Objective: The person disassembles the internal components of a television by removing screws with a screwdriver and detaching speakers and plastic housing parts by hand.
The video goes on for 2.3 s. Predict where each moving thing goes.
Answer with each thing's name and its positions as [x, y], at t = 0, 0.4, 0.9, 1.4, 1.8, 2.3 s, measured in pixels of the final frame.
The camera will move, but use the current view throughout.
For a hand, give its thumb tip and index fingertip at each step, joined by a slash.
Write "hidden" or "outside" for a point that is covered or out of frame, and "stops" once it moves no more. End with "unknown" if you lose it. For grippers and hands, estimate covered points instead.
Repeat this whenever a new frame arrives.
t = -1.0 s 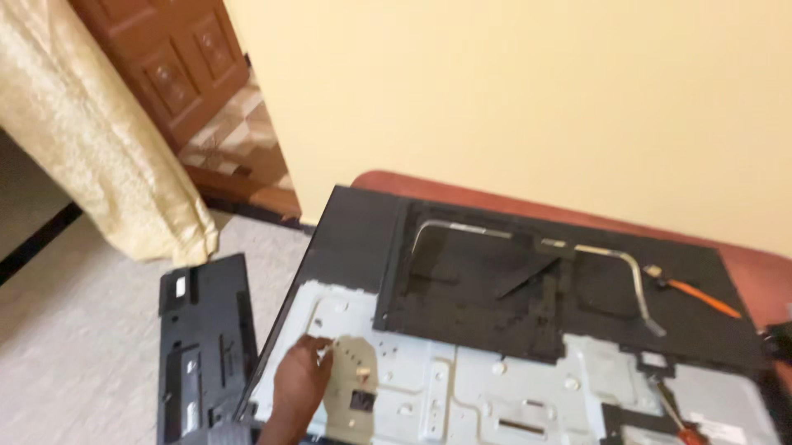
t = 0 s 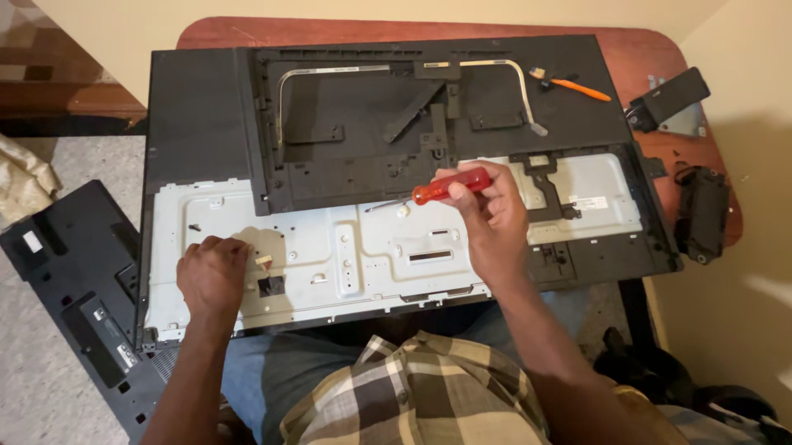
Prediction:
red-handled screwdriver: [427, 193] [421, 194] [363, 238] [359, 242] stops
left hand: [243, 246]/[239, 244] [252, 229]/[246, 227] [283, 262]/[299, 258] [266, 264]/[275, 260] [263, 265]/[273, 255] [271, 267]/[277, 260]
right hand: [455, 185]/[463, 167] [450, 185]/[455, 169] [402, 229]/[405, 213] [401, 237]/[407, 218] stops

